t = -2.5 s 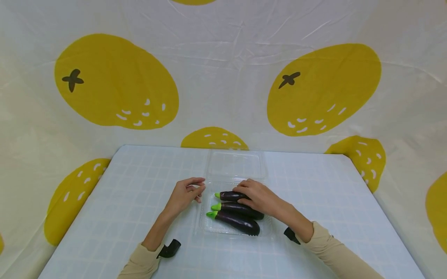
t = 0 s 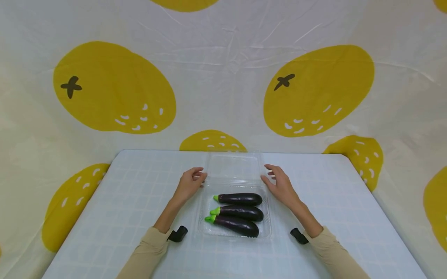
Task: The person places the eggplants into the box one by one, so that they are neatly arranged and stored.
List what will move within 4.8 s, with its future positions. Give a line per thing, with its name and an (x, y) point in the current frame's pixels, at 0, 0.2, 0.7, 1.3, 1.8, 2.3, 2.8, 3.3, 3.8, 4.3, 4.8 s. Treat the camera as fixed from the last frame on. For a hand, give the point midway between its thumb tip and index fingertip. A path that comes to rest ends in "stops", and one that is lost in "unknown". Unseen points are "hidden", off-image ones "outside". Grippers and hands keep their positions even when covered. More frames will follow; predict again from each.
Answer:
clear plastic box's hinged lid: (235, 167) (234, 167) (234, 164) (234, 157) (235, 154) (236, 158) (237, 177) (236, 197) (235, 206) stops
left hand: (203, 173) (203, 174) (204, 174) (202, 172) (201, 173) (201, 176) (199, 182) (198, 189) (195, 197) (195, 212) (196, 230)
right hand: (264, 173) (263, 173) (264, 173) (265, 168) (267, 169) (269, 177) (271, 186) (272, 193) (271, 204) (275, 215) (276, 232)

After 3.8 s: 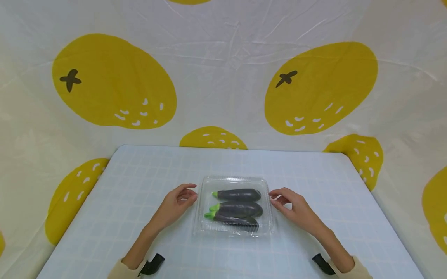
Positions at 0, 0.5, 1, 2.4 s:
left hand: (195, 194) (194, 208) (196, 227) (194, 236)
right hand: (271, 201) (275, 213) (276, 229) (277, 241)

